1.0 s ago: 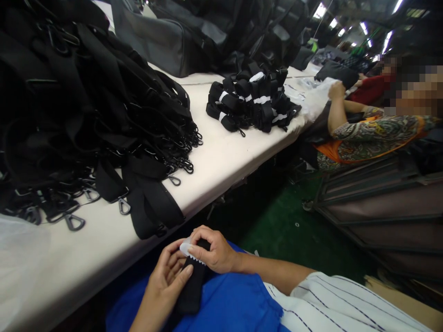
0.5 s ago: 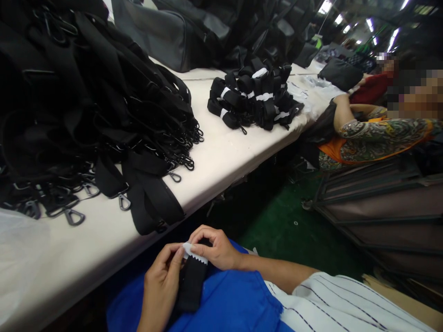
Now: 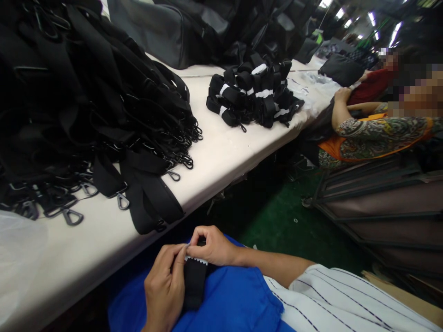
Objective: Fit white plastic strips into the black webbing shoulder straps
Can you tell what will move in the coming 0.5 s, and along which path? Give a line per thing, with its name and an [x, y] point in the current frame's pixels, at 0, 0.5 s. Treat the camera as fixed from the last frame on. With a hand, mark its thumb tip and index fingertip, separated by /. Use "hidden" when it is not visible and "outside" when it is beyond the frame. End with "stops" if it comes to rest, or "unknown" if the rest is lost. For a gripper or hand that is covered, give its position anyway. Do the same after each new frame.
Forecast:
white serrated plastic strip: [195, 258] [188, 247]

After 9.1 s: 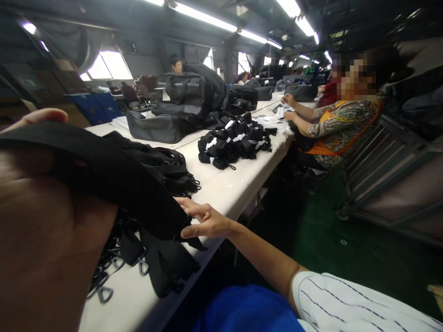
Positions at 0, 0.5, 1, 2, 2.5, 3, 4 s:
black webbing shoulder strap: [114, 175] [135, 238] [198, 230] [195, 252] [191, 257] [177, 266] [190, 268]
right hand: [183, 239]/[181, 229] [205, 224]/[200, 238] [217, 208]/[212, 213] [205, 230]/[210, 229] [201, 212]/[208, 216] [177, 277]/[178, 245] [186, 265]/[199, 267]

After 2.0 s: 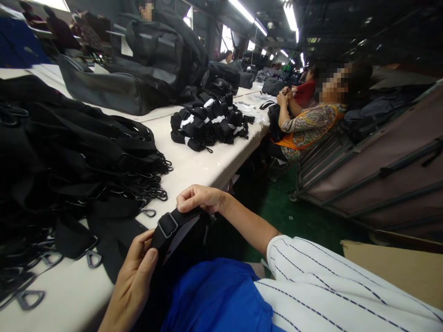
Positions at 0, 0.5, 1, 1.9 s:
black webbing shoulder strap: [165, 235] [160, 241] [141, 252] [157, 253]
left hand: [153, 245]/[156, 231] [173, 256]/[157, 232] [121, 241]/[135, 226] [169, 254]/[162, 237]
right hand: [178, 212]/[183, 211] [173, 192]/[181, 198] [141, 264]/[144, 229] [153, 250]/[168, 250]

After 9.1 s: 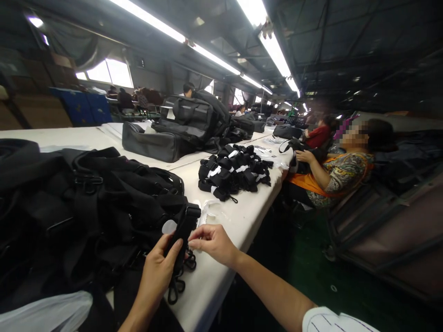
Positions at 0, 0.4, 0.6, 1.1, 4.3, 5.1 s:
black webbing shoulder strap: [182, 238] [188, 241] [183, 249] [185, 260] [228, 162] hidden
white serrated plastic strip: [171, 229] [183, 235] [184, 237] [185, 245] hidden hidden
left hand: [184, 240]/[183, 236] [188, 243]/[185, 234] [189, 247]/[187, 236] [181, 241]/[181, 242] [173, 238]/[171, 237] [166, 234]/[167, 240]
right hand: [191, 243]/[189, 238] [190, 242]/[184, 241] [187, 239]/[181, 239] [180, 243]/[185, 244] [228, 160]/[227, 154] [114, 217]/[107, 210]

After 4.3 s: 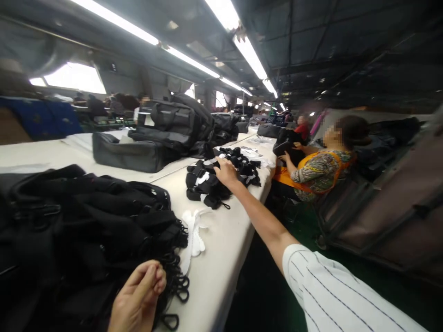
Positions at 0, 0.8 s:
left hand: [158, 270]/[156, 266] [149, 266]/[152, 272]
right hand: [216, 167]/[215, 160] [74, 260]/[64, 252]

